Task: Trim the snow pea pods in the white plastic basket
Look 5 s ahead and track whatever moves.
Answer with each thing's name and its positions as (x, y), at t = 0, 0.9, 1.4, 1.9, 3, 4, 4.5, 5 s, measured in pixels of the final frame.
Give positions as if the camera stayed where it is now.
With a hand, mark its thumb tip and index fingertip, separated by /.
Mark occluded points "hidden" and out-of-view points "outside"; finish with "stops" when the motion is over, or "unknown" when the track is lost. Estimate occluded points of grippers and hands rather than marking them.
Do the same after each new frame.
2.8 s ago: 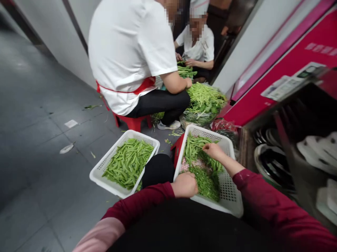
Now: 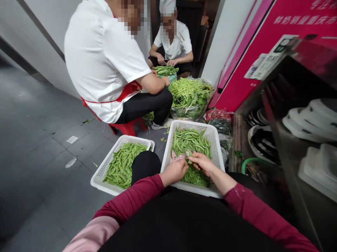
green snow pea pod: (189, 161) (206, 176) (197, 162) hidden hidden hidden hidden hidden
green snow pea pod: hidden hidden hidden (178, 149) (197, 166) (194, 174) (216, 154) hidden
left hand: (186, 165)/(186, 168) (194, 174)/(196, 170) (192, 165)/(193, 173) (183, 180)/(184, 182) (188, 173)/(186, 175) (191, 179)/(186, 180) (189, 172)/(188, 176) (186, 174)/(189, 174)
right hand: (189, 157)/(192, 159) (203, 179)/(203, 179) (202, 160)/(199, 164) (177, 150)/(179, 149) (204, 167)/(199, 163) (200, 175)/(197, 171) (219, 148)/(215, 153) (199, 152)/(198, 152)

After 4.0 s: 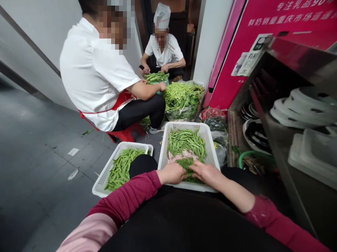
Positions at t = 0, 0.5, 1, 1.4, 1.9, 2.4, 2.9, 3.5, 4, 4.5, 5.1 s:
green snow pea pod: (189, 172) (207, 150) hidden hidden hidden hidden hidden hidden hidden hidden hidden
handful of snow pea pods: hidden hidden (194, 148) (191, 161) (194, 164) (202, 160) (199, 161) (207, 161) (198, 153) (203, 163) (195, 170)
left hand: (186, 177)/(181, 179) (184, 170)/(184, 175) (181, 173)/(184, 173) (186, 163)/(187, 167) (187, 165)/(187, 169) (183, 172)/(182, 175) (191, 171)/(188, 176) (183, 166)/(181, 171) (180, 176)/(181, 176) (192, 166)/(194, 165) (191, 175)/(192, 180)
right hand: (194, 172)/(191, 169) (209, 145)/(206, 150) (193, 151)/(193, 151) (190, 164)/(189, 163) (191, 165)/(191, 165) (194, 160)/(195, 160) (197, 161)/(195, 157) (205, 148)/(206, 153) (200, 155)/(198, 158) (202, 162)/(198, 160) (191, 168)/(188, 168)

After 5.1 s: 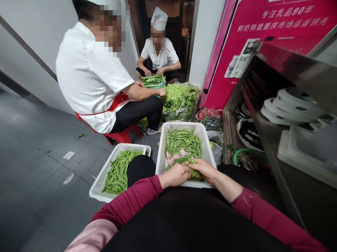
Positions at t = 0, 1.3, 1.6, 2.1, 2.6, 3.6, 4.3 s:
handful of snow pea pods: (192, 168) (195, 150) (191, 155) (194, 166) (197, 163) (193, 162) hidden
left hand: (188, 172)/(189, 178) (175, 172)/(180, 170) (176, 175)/(176, 176) (186, 170)/(187, 174) (183, 167)/(184, 171) (187, 162)/(185, 169) (179, 171)/(179, 171)
right hand: (188, 166)/(185, 166) (198, 150)/(197, 150) (194, 157)/(193, 160) (195, 169)/(192, 168) (190, 161)/(193, 159) (185, 166)/(187, 165) (194, 157)/(193, 158)

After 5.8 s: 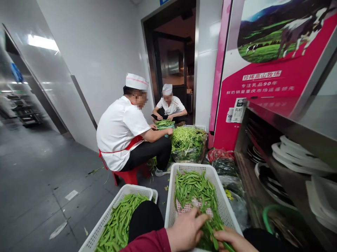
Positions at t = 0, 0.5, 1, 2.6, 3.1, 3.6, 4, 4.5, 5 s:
handful of snow pea pods: (219, 241) (212, 241) (223, 219) hidden hidden hidden hidden hidden hidden
green snow pea pod: hidden hidden hidden hidden hidden hidden (205, 219) (205, 219) (226, 207)
left hand: (197, 231)/(203, 215) (206, 245)/(200, 249) (200, 215)/(200, 210) unknown
right hand: (214, 235)/(218, 238) (206, 244)/(209, 239) (213, 208)/(217, 207) unknown

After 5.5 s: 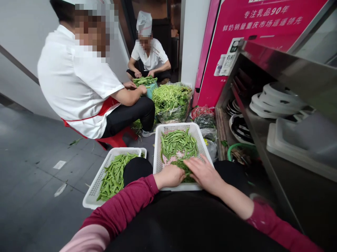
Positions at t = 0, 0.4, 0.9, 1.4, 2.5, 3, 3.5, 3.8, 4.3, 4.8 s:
green snow pea pod: hidden hidden hidden (188, 165) (195, 164) (188, 167) (191, 168) (187, 168) (205, 160) hidden
left hand: (187, 175)/(183, 179) (180, 160)/(178, 169) (177, 177)/(180, 177) (183, 164)/(184, 169) (183, 171)/(184, 175) (176, 173)/(174, 174) (180, 167)/(179, 173) (180, 167)/(180, 172) (179, 180)/(178, 184) (179, 180)/(176, 181)
right hand: (192, 172)/(187, 166) (181, 165)/(179, 170) (184, 162)/(183, 161) (187, 166)/(183, 166) (191, 163)/(189, 162) (192, 168)/(185, 164) (187, 168)/(188, 169) (188, 169)/(185, 167) (202, 154)/(204, 157) (189, 158)/(187, 159)

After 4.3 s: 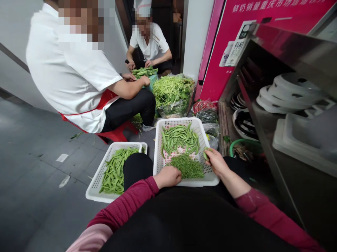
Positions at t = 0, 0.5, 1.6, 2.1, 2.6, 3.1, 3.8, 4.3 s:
handful of snow pea pods: hidden hidden (191, 168) (201, 178) (197, 152) (186, 149) (191, 163) (203, 163)
left hand: (180, 176)/(178, 180) (179, 176)/(176, 176) (178, 166)/(176, 168) (183, 173)/(185, 171) (176, 166)/(181, 168) (177, 163)/(178, 166) (181, 169)/(179, 173) (187, 172)/(187, 170)
right hand: (203, 150)/(205, 153) (189, 154)/(187, 154) (187, 171)/(191, 171) (193, 174)/(193, 176) (190, 149)/(189, 151) (184, 149)/(184, 149) (187, 164)/(188, 163) (195, 163)/(196, 159)

